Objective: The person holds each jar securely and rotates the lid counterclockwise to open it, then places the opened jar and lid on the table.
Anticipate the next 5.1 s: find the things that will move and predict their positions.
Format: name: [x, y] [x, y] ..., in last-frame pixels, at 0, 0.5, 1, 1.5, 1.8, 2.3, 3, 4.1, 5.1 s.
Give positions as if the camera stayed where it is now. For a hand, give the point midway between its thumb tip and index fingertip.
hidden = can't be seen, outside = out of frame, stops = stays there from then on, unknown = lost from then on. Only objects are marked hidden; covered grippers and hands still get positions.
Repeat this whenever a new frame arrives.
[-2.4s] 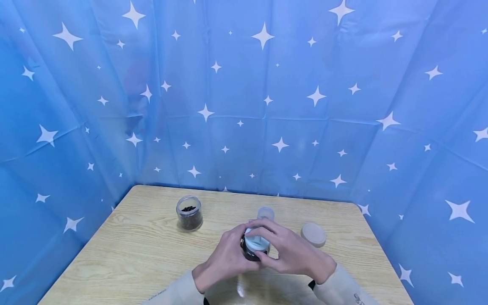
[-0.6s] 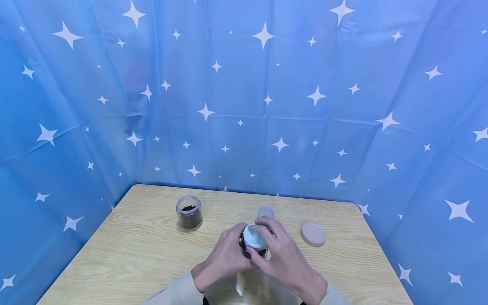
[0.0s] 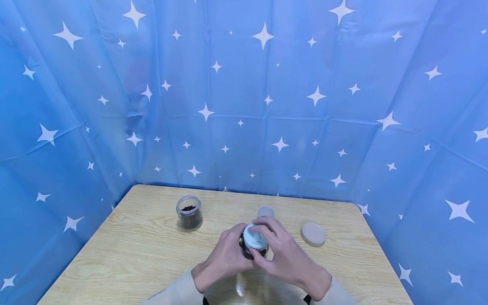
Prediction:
right hand: [256, 241] [262, 246] [262, 246] [257, 241] [255, 238] [253, 242] [254, 243] [262, 249] [258, 245]

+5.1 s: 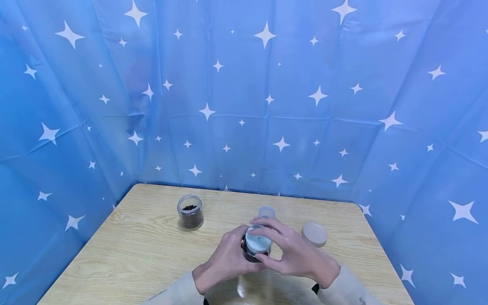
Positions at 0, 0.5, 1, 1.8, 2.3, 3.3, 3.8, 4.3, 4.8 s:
light blue lid: [258, 241] [257, 239] [256, 239] [257, 239] [257, 239] [260, 232] [268, 227] [278, 223] [289, 219]
right hand: [258, 245] [256, 239] [255, 241] [257, 242] [258, 244] [262, 238] [269, 231] [280, 226] [291, 221]

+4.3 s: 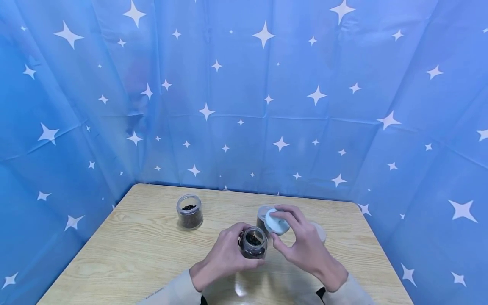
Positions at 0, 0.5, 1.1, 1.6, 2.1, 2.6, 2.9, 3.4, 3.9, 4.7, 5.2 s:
round glass jar with dark contents: [253, 243] [251, 242] [250, 241] [250, 241] [249, 240] [246, 235] [243, 232] [236, 224] [231, 220] [225, 218] [224, 218]
light blue lid: [277, 222] [287, 218] [291, 221] [289, 230] [288, 236] stops
left hand: [265, 247] [263, 246] [262, 245] [263, 244] [262, 243] [258, 238] [255, 234] [247, 226] [240, 223] [234, 220] [232, 217]
right hand: [279, 226] [290, 221] [294, 222] [290, 231] [290, 237] [288, 236] [289, 232] [290, 228] [291, 226] [286, 230] [285, 231]

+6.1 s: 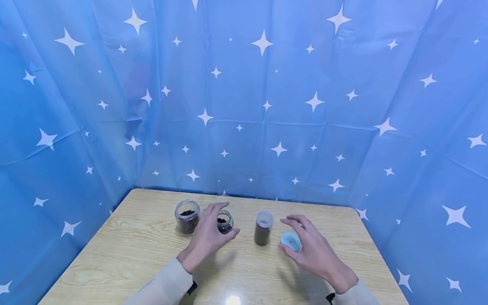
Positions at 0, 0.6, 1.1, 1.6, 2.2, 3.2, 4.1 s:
left hand: [239, 217] [255, 221] [261, 224] [264, 226] [269, 227] [270, 230] [268, 231]
right hand: [287, 233] [286, 228] [280, 224] [275, 224] [270, 225] [268, 225] [265, 223]

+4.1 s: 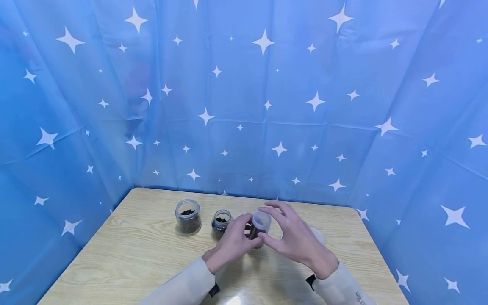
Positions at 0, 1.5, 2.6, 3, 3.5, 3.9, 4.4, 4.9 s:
tall narrow jar with translucent cap: [259, 227] [257, 233] [257, 238] [260, 242] [261, 244] [261, 246] [260, 249] [259, 250]
left hand: [268, 231] [266, 237] [269, 241] [273, 244] [274, 249] [275, 249] [274, 253] [270, 249]
right hand: [265, 223] [256, 228] [255, 233] [258, 237] [260, 241] [260, 242] [260, 248] [257, 246]

